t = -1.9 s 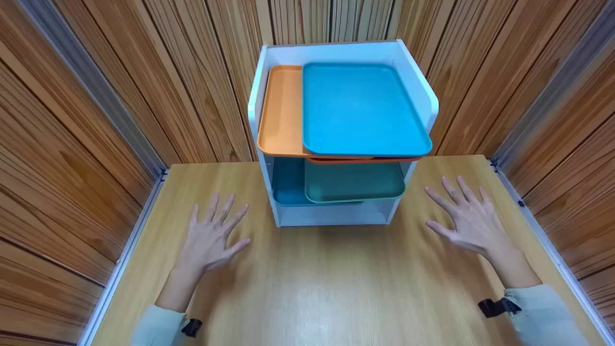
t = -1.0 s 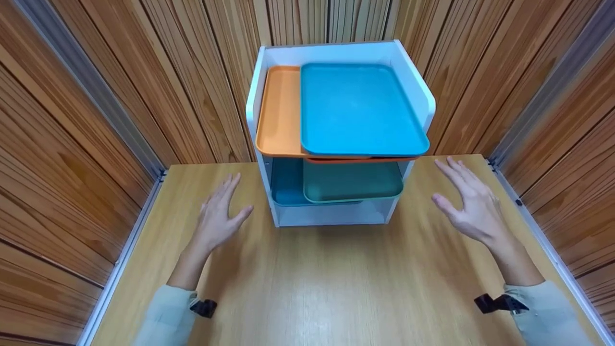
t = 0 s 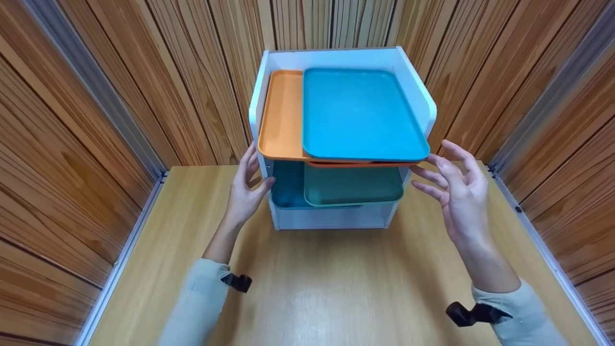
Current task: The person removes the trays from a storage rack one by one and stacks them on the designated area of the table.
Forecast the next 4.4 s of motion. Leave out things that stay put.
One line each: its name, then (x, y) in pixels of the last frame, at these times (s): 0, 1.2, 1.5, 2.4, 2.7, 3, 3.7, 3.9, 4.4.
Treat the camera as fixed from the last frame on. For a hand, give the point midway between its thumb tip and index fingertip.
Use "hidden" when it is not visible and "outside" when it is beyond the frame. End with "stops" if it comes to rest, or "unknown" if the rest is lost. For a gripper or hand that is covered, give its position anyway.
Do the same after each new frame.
bright blue tray: (358, 111) (360, 112) (361, 114) (360, 124) (360, 125) (361, 132) (367, 149) (368, 152) (377, 165)
right hand: (446, 152) (428, 146) (434, 145) (425, 161) (427, 161) (437, 162) (468, 159) (472, 159) (484, 157)

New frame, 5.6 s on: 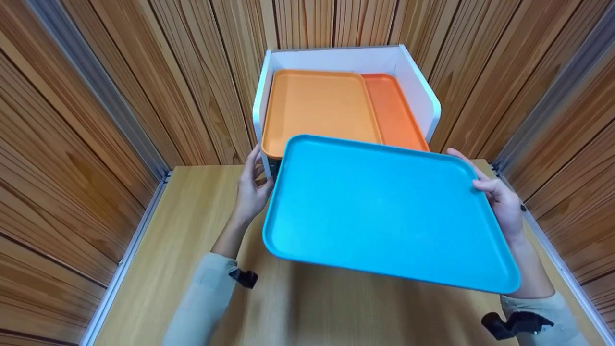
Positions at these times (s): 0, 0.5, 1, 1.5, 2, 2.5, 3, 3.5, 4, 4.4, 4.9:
bright blue tray: (383, 205) (381, 227) (370, 244) (365, 263) (360, 272) (356, 277) (349, 275) (346, 272) stops
right hand: (464, 167) (456, 182) (444, 197) (431, 213) (423, 225) (414, 233) (404, 234) (398, 235) stops

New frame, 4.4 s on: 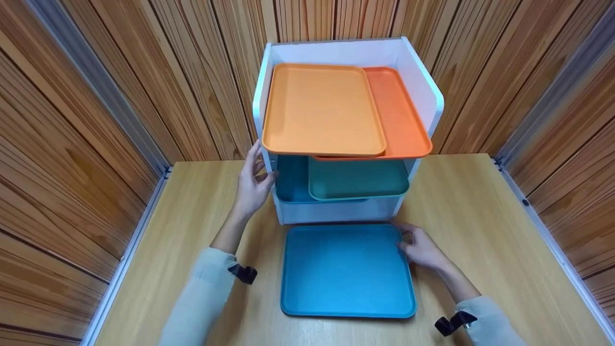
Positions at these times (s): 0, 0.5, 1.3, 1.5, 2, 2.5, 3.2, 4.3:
right hand: (399, 232) (396, 234) (401, 229) (400, 228) (403, 217) (390, 200) (364, 157) (357, 153)

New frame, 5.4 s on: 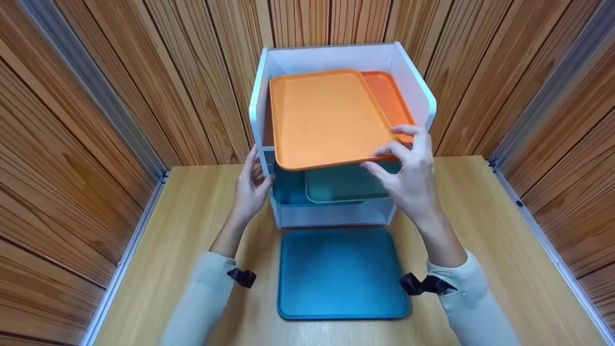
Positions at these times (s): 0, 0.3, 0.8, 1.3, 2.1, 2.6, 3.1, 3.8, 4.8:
light orange tray: (331, 115) (338, 109) (357, 105) (361, 107) (363, 108) (363, 108) (354, 108) (353, 132) (361, 142)
right hand: (374, 159) (387, 145) (405, 131) (403, 133) (414, 125) (412, 126) (428, 126) (442, 134) (458, 141)

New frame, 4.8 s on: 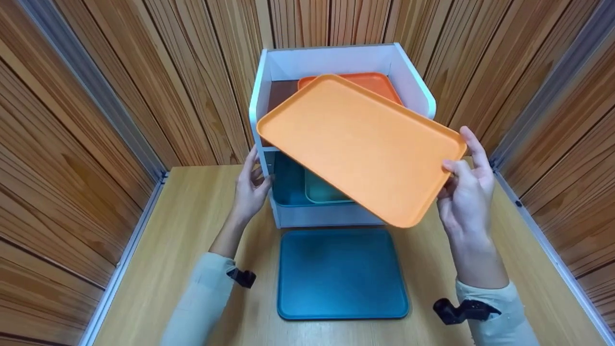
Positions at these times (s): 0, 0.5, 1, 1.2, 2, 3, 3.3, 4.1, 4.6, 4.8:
light orange tray: (360, 143) (363, 156) (369, 180) (369, 192) (372, 227) (362, 256) (359, 262) (351, 268) (346, 269) (343, 268)
right hand: (457, 143) (459, 148) (460, 155) (459, 160) (454, 180) (428, 210) (422, 218) (408, 231) (396, 233) (394, 233)

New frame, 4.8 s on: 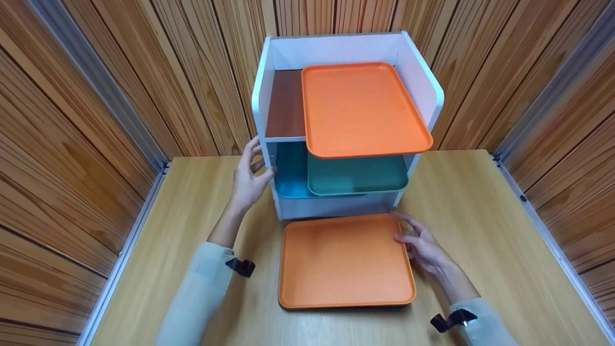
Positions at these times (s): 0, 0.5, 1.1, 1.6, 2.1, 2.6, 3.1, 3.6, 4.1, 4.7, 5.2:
right hand: (396, 226) (400, 231) (398, 239) (399, 238) (399, 237) (408, 215) (420, 198) (422, 186) (416, 170) (403, 146) (396, 136)

